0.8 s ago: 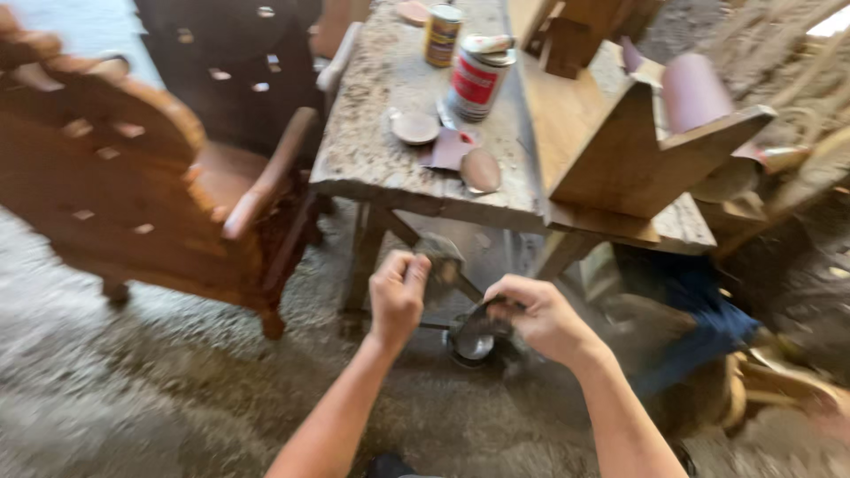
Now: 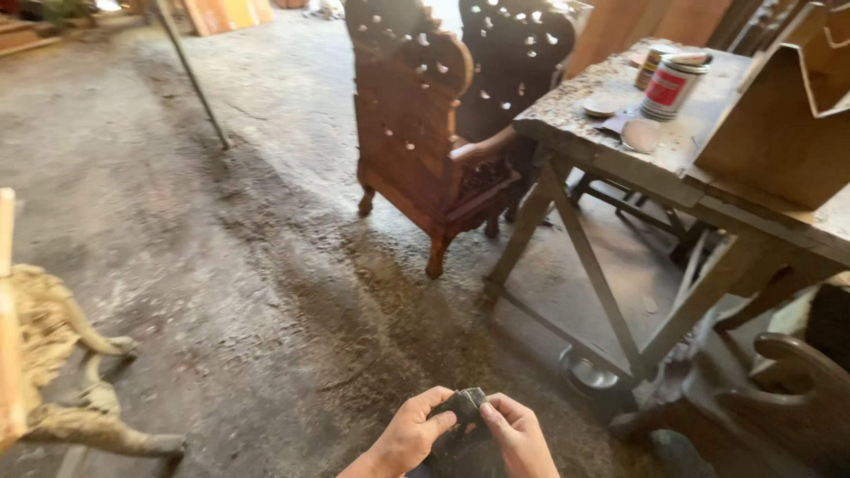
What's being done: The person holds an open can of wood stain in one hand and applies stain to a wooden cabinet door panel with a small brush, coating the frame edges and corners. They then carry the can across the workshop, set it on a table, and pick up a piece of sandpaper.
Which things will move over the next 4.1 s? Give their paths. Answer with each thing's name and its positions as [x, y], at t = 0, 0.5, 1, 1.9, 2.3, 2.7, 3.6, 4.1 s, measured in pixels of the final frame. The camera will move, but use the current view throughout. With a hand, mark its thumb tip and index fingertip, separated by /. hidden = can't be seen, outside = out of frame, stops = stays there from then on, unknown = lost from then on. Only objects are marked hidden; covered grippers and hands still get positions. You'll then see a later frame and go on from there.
worn dark gray sandpaper piece with orange spots: [458, 406] [401, 452] outside [394, 375] [333, 374] [191, 416] outside outside
thin dark gray sandpaper piece: [471, 404] [412, 443] outside [591, 213] hidden hidden hidden hidden
left hand: [456, 415]/[467, 408] [395, 476]/[405, 461] outside [378, 375]/[380, 379] [322, 371]/[323, 358] [178, 428]/[180, 417] outside outside
right hand: [484, 407]/[474, 404] [432, 439]/[429, 434] outside [610, 228]/[611, 226] [633, 162]/[629, 167] [263, 373]/[253, 364] outside outside

